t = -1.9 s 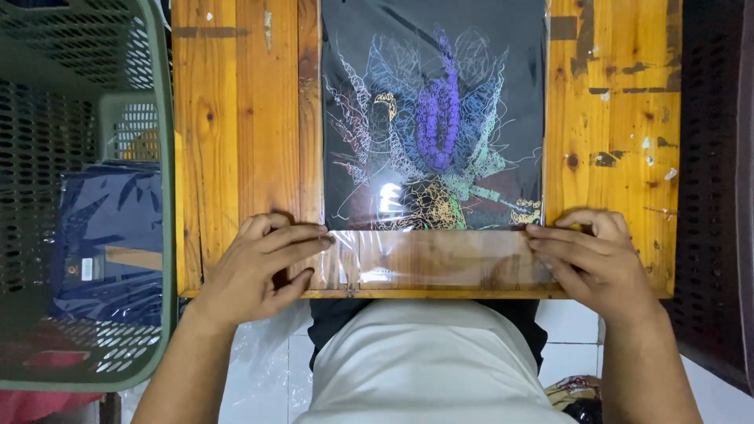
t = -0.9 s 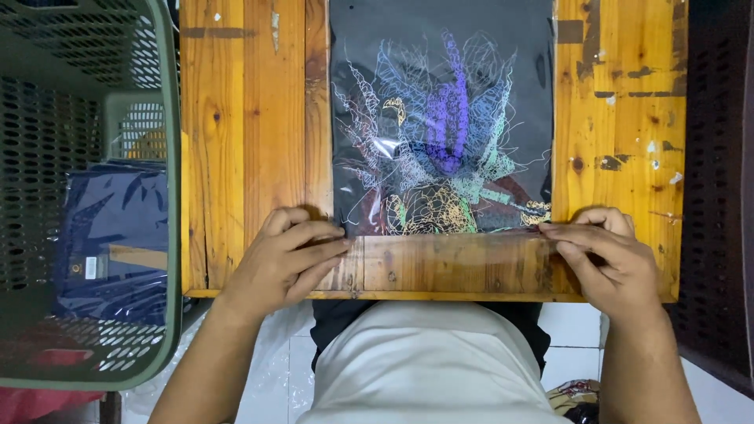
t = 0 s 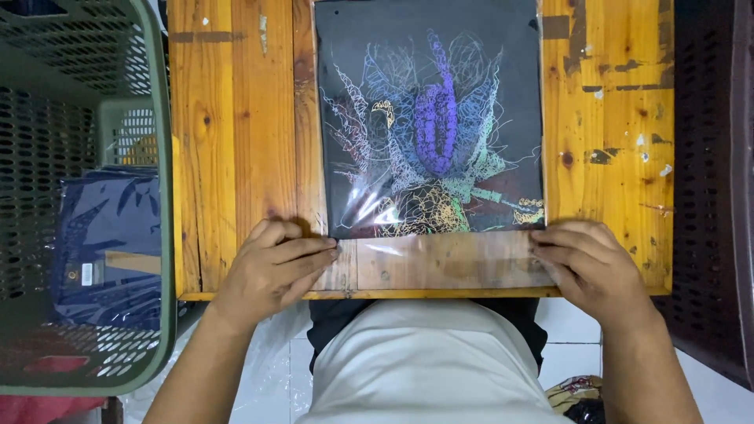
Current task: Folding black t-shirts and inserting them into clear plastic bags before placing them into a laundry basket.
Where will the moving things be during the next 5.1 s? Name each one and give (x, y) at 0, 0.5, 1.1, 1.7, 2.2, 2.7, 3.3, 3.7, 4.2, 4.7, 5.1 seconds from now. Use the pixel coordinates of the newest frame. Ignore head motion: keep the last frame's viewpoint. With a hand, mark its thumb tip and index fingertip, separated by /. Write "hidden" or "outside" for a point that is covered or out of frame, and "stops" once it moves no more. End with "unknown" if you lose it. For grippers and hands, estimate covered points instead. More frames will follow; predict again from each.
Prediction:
left hand: (329, 264)/(336, 254) (325, 245)/(333, 238) (336, 268)/(338, 249) (327, 244)/(334, 237) (326, 254)/(338, 257) (331, 249)/(334, 238) (325, 238)/(331, 236) (326, 233)/(328, 230) (328, 237)/(335, 234) (330, 224)/(331, 224) (329, 223)/(330, 226)
right hand: (538, 262)/(536, 253) (547, 246)/(537, 235) (532, 263)/(532, 235) (547, 242)/(539, 238) (550, 245)/(545, 237) (552, 241)/(550, 231) (554, 228)/(552, 222) (556, 232)/(555, 232) (561, 233)/(560, 234) (560, 228)/(556, 231) (561, 225)/(554, 232)

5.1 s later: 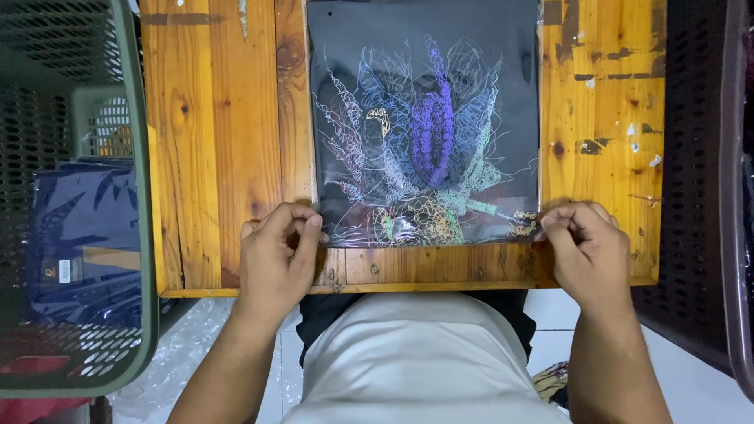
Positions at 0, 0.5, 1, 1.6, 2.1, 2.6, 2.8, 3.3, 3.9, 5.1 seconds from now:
left hand: (317, 220)/(318, 223) (319, 243)/(321, 238) (314, 241)/(318, 240) (319, 231)/(321, 237) (319, 228)/(321, 232) (318, 229)/(321, 233) (312, 231)/(319, 233) (320, 227)/(322, 231) (321, 227)/(314, 222) (321, 232)/(331, 215)
right hand: (550, 220)/(543, 226) (551, 233)/(548, 231) (559, 233)/(551, 231) (549, 219)/(545, 212) (555, 214)/(550, 207) (550, 209)/(549, 207) (553, 207)/(550, 205) (547, 203)/(546, 207) (544, 200)/(550, 212) (547, 201)/(571, 207)

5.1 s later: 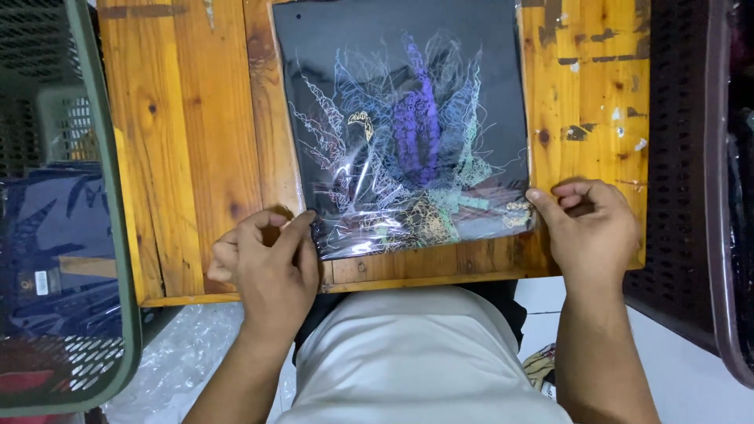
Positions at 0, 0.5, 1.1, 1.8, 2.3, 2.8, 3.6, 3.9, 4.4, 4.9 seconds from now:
black printed t-shirt in clear plastic bag: (409, 126) (409, 123) (408, 122) (411, 130) (410, 125) (411, 129) (408, 123) (417, 129) (418, 137) (502, 207)
left hand: (304, 233)/(313, 216) (431, 261)/(430, 204) (400, 252)/(359, 190) (430, 183)/(396, 111) (422, 181)/(388, 115) (427, 46)/(409, 0) (422, 51)/(405, 10) (432, 70)/(449, 22) (464, 235)/(472, 228) (343, 269)/(353, 261)
right hand: (534, 191)/(558, 196) (435, 250)/(438, 199) (441, 261)/(483, 185) (431, 188)/(449, 114) (418, 203)/(441, 110) (430, 41)/outside (416, 39)/(410, 3) outside (604, 144)/(593, 126) (514, 170)/(565, 111)

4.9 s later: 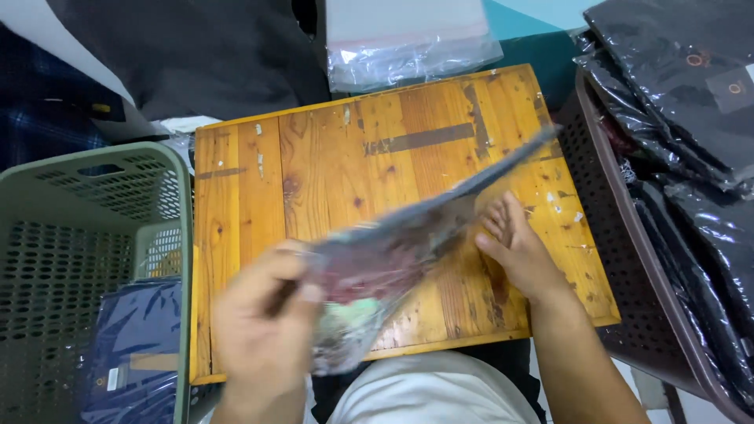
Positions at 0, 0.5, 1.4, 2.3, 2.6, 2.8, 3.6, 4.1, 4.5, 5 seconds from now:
black printed t-shirt in clear plastic bag: (406, 247) (392, 241) (385, 225) (362, 212) (369, 218) (366, 223) (344, 257) (156, 287) (60, 348) (124, 355)
left hand: (318, 285)/(324, 281) (278, 237)/(282, 229) (338, 255)/(336, 224) (334, 230)/(313, 208) (283, 224)/(280, 213) (286, 221)/(281, 220) (266, 269)/(265, 259) (57, 313)/(61, 295) outside (52, 364)/(67, 351)
right hand: (474, 242)/(509, 196) (448, 219)/(457, 206) (428, 287)/(426, 223) (424, 225)/(454, 178) (449, 217)/(470, 194) (439, 206)/(456, 197) (410, 220)/(428, 202) (243, 257)/(256, 177) (95, 356)/(101, 335) (138, 357)/(144, 337)

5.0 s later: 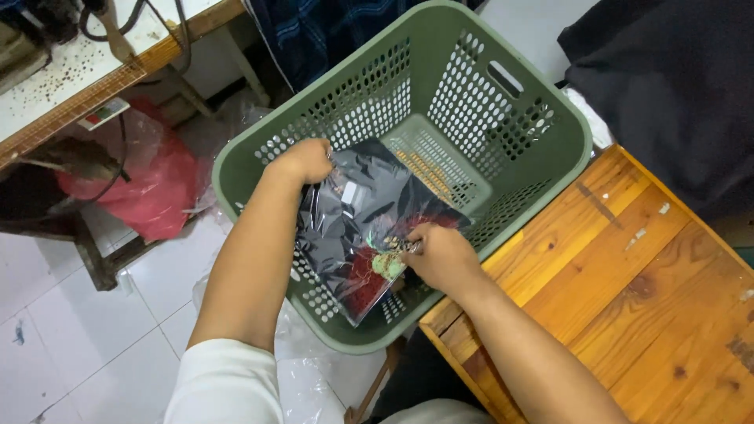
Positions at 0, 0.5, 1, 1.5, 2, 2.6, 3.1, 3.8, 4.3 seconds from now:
black printed t-shirt in clear plastic bag: (371, 224) (449, 149) (453, 155) (442, 164) stops
left hand: (322, 164)/(327, 160) (397, 106)/(397, 93) (404, 125)/(402, 112) (436, 199)/(433, 176) (464, 196)/(456, 187) (486, 206)/(491, 191) (419, 148)/(418, 142) (417, 160)/(401, 134) (408, 180)/(403, 137)
right hand: (403, 258)/(410, 241) (481, 189)/(486, 177) (480, 198)/(485, 189) (468, 200)/(481, 189) (559, 171)/(592, 127) (557, 176)/(592, 130) (561, 174)/(594, 133) (560, 176)/(592, 134) (564, 171)/(596, 145)

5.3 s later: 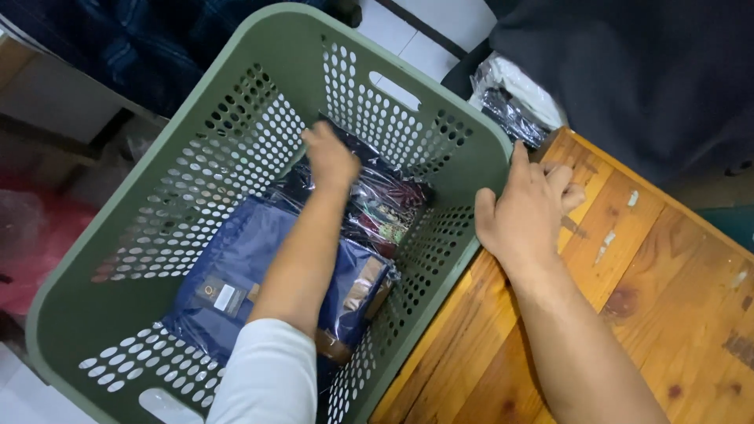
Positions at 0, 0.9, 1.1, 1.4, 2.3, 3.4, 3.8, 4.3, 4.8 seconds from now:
black printed t-shirt in clear plastic bag: (359, 191) (365, 189) (364, 192) (365, 192) (370, 193) (384, 287) stops
left hand: (351, 162)/(327, 136) (394, 245)/(389, 220) (387, 257)/(378, 221) (411, 222)/(406, 178) (360, 220)/(342, 198) (388, 270)/(380, 249) (369, 250)/(371, 229) (412, 266)/(376, 260) (474, 244)/(447, 245)
right hand: (489, 193)/(523, 144) (490, 195)/(521, 144) (490, 194)/(520, 145) (491, 196)/(518, 145) (492, 201)/(519, 147) (489, 190)/(520, 135) (507, 334)/(519, 289) outside/(561, 409) outside

